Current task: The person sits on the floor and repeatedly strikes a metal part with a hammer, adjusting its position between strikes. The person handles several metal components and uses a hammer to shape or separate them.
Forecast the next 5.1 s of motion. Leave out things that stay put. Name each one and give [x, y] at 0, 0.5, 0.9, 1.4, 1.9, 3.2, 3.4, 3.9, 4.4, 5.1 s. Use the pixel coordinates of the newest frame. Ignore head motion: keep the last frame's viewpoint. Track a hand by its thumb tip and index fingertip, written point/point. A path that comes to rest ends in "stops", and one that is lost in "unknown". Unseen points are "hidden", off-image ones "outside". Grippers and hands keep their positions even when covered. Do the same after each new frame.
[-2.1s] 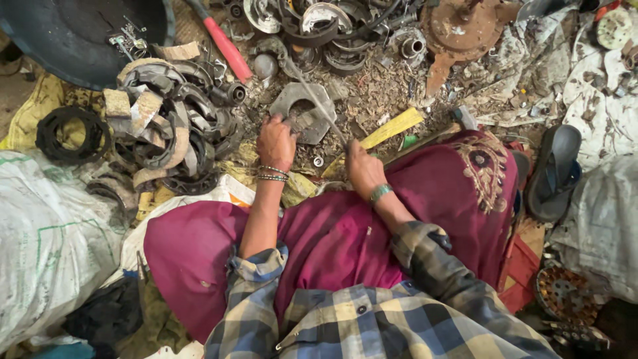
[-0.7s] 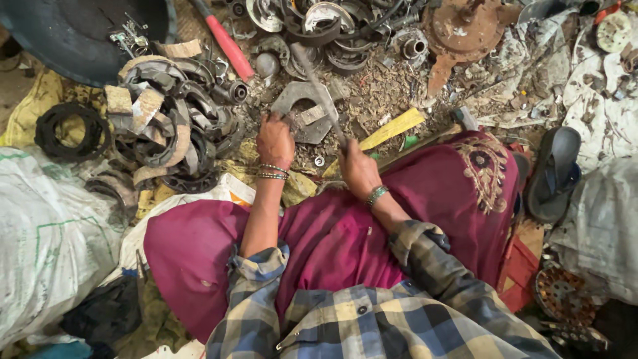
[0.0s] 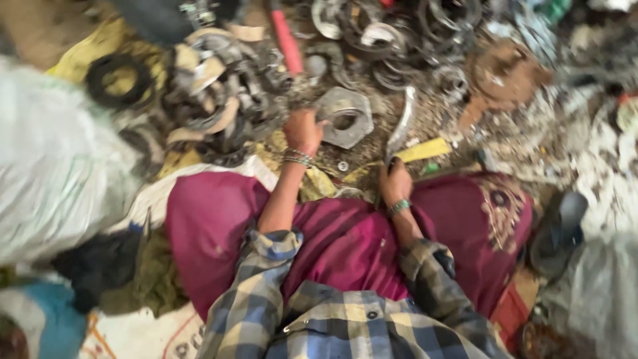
grey curved brake shoe: [334, 111] [229, 75] [199, 112] [203, 120] [203, 107] [200, 124] stops
dark curved brake shoe: hidden hidden hidden hidden hidden [357, 55] [357, 55] [355, 51] [380, 113] [365, 113]
small dark metal piece: hidden hidden hidden hidden hidden hidden hidden [376, 56] [408, 143] [448, 147]
left hand: [326, 123]/[315, 117] [217, 83]/[206, 74] [184, 116]/[173, 120] [200, 121]/[182, 119] [208, 123]/[195, 121] [325, 116]/[320, 103] [325, 116]/[321, 108] [327, 115]/[324, 106] [386, 140]/[369, 124] [354, 138]/[357, 119]
right hand: [382, 164]/[393, 165] [370, 167]/[381, 156] [370, 165]/[377, 157] [370, 168]/[375, 158] [372, 169]/[379, 162] [377, 57]/[375, 48] [374, 61]/[368, 46] [367, 64]/[376, 51] [399, 148]/[397, 138] [439, 151]/[439, 143]

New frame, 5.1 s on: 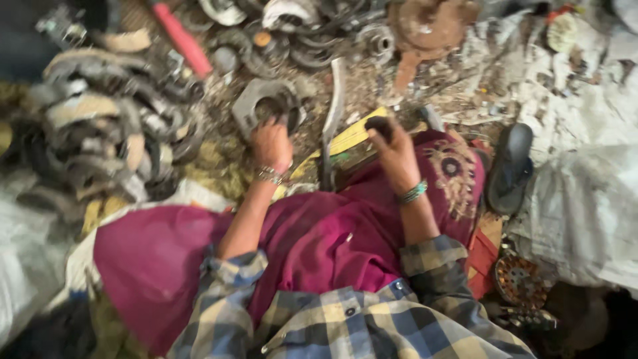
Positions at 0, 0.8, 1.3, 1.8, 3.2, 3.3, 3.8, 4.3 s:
left hand: [287, 136]/[284, 116] [291, 125]/[277, 104] [291, 129]/[274, 104] [290, 128]/[275, 108] [296, 130]/[282, 98] [297, 131]/[282, 99] [298, 130]/[284, 104] [313, 132]/[306, 112]
right hand: [371, 132]/[370, 123] [340, 166]/[336, 152] [326, 174]/[326, 157] [328, 169]/[328, 155] [378, 133]/[385, 137] [381, 132]/[383, 138] [377, 132]/[375, 137] [376, 135]/[371, 143]

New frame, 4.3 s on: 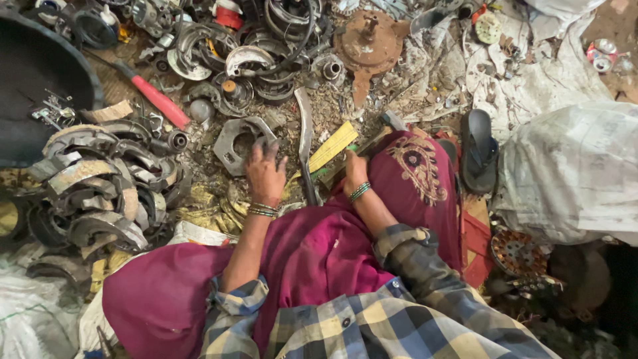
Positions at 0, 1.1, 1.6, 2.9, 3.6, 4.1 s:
wooden-handled hammer: [369, 145] [373, 132] [323, 139] [317, 146] [294, 157] [295, 153]
left hand: [285, 158]/[274, 141] [270, 165]/[246, 148] [266, 170]/[258, 159] [268, 172]/[261, 167] stops
right hand: [348, 148]/[346, 157] [374, 119]/[368, 124] [315, 167]/[323, 157] [321, 173]/[327, 166] [303, 183]/[308, 175] [301, 178]/[314, 173]

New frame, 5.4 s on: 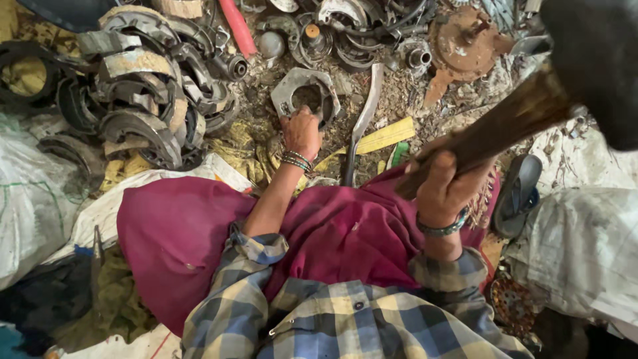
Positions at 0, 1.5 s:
wooden-handled hammer: [518, 115] [519, 138]
right hand: [437, 161]/[451, 143] [454, 182]/[457, 157]

